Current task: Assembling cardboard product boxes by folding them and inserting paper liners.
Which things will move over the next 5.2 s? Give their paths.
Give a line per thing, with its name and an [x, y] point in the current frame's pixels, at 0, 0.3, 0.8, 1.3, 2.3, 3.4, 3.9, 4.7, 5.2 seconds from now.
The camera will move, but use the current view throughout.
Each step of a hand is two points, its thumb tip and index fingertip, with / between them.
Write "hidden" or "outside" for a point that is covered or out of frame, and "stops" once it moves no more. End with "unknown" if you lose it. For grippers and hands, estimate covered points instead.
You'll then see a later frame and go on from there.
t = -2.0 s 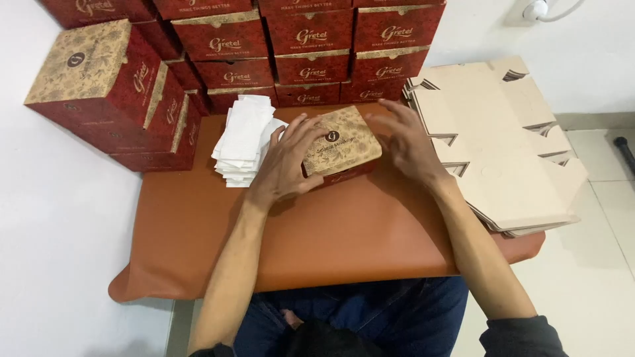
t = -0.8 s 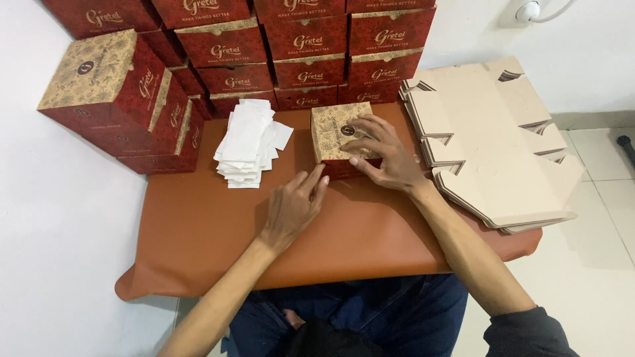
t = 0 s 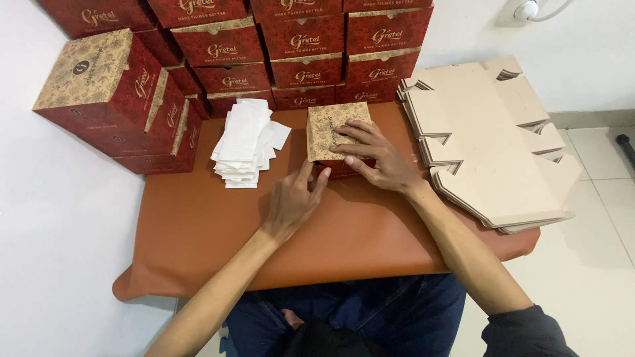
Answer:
left hand: [328, 172]/[319, 154] [326, 169]/[327, 167] [327, 171]/[317, 180] [332, 170]/[310, 184] [314, 160]/[312, 159] [315, 159]/[309, 161] [320, 175]/[314, 168] [322, 174]/[326, 151] [317, 169]/[327, 149]
right hand: [346, 158]/[333, 150] [346, 159]/[333, 150] [346, 161]/[334, 153] [347, 160]/[334, 153] [347, 161]/[334, 154] [345, 163]/[333, 156] [344, 163]/[332, 156] [339, 172]/[330, 162] [341, 164]/[332, 155]

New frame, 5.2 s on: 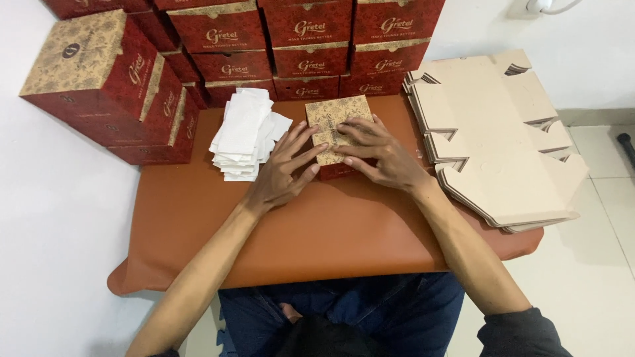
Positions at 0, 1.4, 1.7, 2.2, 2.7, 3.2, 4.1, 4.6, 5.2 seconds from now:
red and gold assembled box: [341, 133] [339, 121] [340, 119] [341, 118] [340, 117] [218, 58] [67, 23] [66, 20] [102, 18]
left hand: [318, 164]/[329, 143] [312, 152]/[318, 135] [324, 152]/[313, 114] [318, 150]/[319, 117] [318, 152]/[318, 120] [216, 121]/[183, 87] [115, 65]/[37, 21] [125, 65]/[41, 14] [133, 81]/[26, 35]
right hand: [343, 159]/[333, 149] [357, 145]/[353, 118] [354, 148]/[351, 116] [357, 141]/[349, 116] [354, 135]/[350, 110] [256, 70]/[243, 43] outside outside [146, 27]/outside

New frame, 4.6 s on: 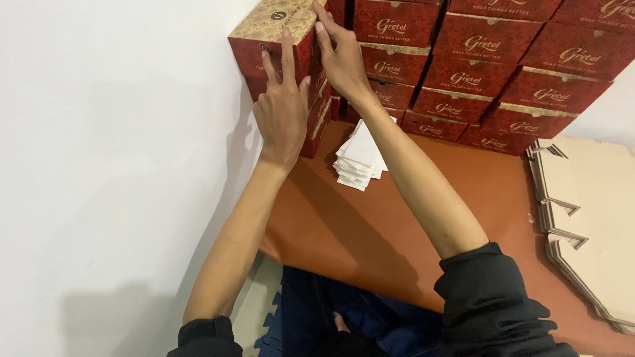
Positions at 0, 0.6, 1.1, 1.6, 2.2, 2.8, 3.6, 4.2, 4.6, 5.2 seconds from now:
red and gold assembled box: [280, 38] [304, 52] stops
flat die-cut cardboard box blank: [600, 228] [600, 228] [600, 228] [619, 258] outside outside [469, 246] [452, 233] [450, 232] [457, 234]
left hand: [307, 80]/[285, 34] [319, 95]/[287, 49] [500, 196]/[499, 185] [574, 244]/[553, 223] [572, 233]/[543, 216] [583, 212]/[551, 224] [427, 191]/[410, 166] [419, 182]/[418, 153] [420, 182]/[418, 162] [440, 211]/[435, 192]
right hand: [317, 27]/[312, 4] [347, 59]/[347, 19] [583, 205]/[579, 189] outside outside outside [557, 279]/[563, 270] [512, 251]/[526, 251] [513, 254]/[530, 243] [498, 306]/[535, 295]

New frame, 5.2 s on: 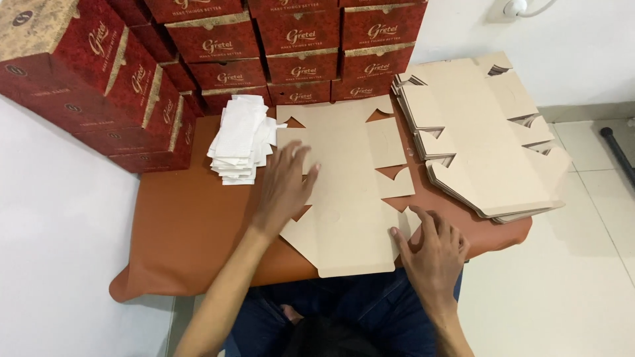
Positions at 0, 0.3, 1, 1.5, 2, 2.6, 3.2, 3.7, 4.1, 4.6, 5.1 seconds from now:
left hand: [317, 166]/[307, 149] [341, 233]/[320, 200] [343, 234]/[322, 200] [307, 231]/[275, 214] [340, 254]/[319, 219] [360, 263]/[334, 223] [325, 247]/[304, 206] [311, 251]/[321, 243] [343, 285]/[326, 248] [338, 259]/[324, 249] [332, 255]/[324, 248]
right hand: [392, 231]/[416, 209] [391, 238]/[416, 205] [355, 248]/[357, 219] [363, 229]/[364, 220] [362, 234]/[363, 223] [361, 234]/[362, 223] [376, 234]/[384, 198] [400, 242]/[383, 228] [364, 284]/[372, 244] [358, 255]/[372, 236] [363, 252]/[365, 229]

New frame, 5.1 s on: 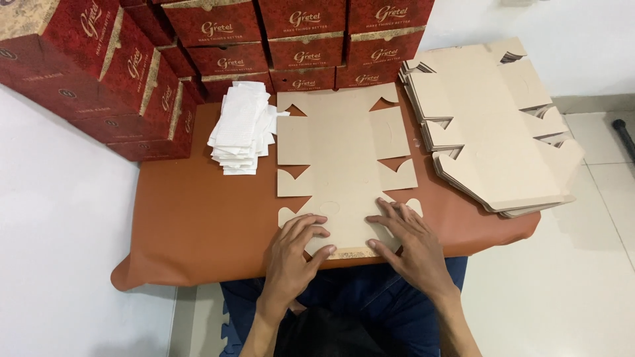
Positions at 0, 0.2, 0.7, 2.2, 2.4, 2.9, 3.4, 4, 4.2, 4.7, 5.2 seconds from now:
left hand: [335, 247]/[327, 240] [337, 245]/[329, 240] [328, 237]/[329, 225] [298, 211]/[276, 172] [318, 202]/[303, 166] [341, 214]/[327, 180] [339, 209]/[328, 180] [301, 198]/[302, 181] [301, 200]/[301, 184] [280, 231]/[306, 197] [273, 227]/[309, 208]
right hand: [366, 244]/[370, 221] [367, 245]/[369, 221] [389, 190]/[415, 160] [366, 209]/[360, 176] [367, 209]/[361, 176] [369, 210]/[363, 177] [372, 206]/[360, 181] [389, 201]/[396, 178] [387, 206]/[394, 178] [411, 241]/[394, 199] [408, 229]/[394, 214]

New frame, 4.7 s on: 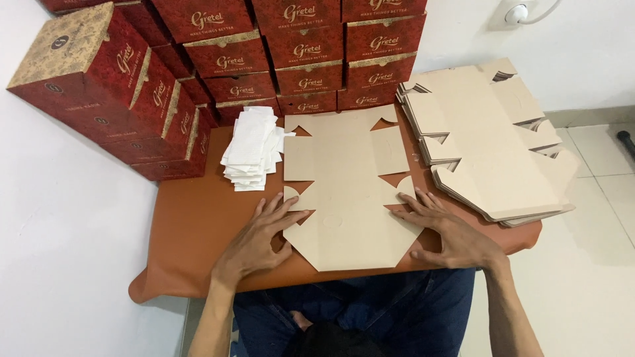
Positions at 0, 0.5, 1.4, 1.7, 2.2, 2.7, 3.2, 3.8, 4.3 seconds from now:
flat die-cut cardboard box blank: [347, 185] [348, 192] [345, 163] stops
left hand: [286, 246]/[310, 213] [280, 242]/[313, 223] [302, 152]/[294, 145] [302, 157]/[294, 147] [303, 159]/[305, 150] [338, 177]/[331, 153] [346, 192]/[331, 155] [336, 177]/[332, 154] [337, 182]/[333, 154]
right hand: [412, 253]/[394, 213] [409, 241]/[395, 228] [385, 140]/[398, 130] [379, 138]/[392, 131] [378, 145]/[377, 135] [350, 169]/[374, 138] [341, 180]/[350, 147] [344, 176]/[350, 150] [351, 162]/[349, 146]

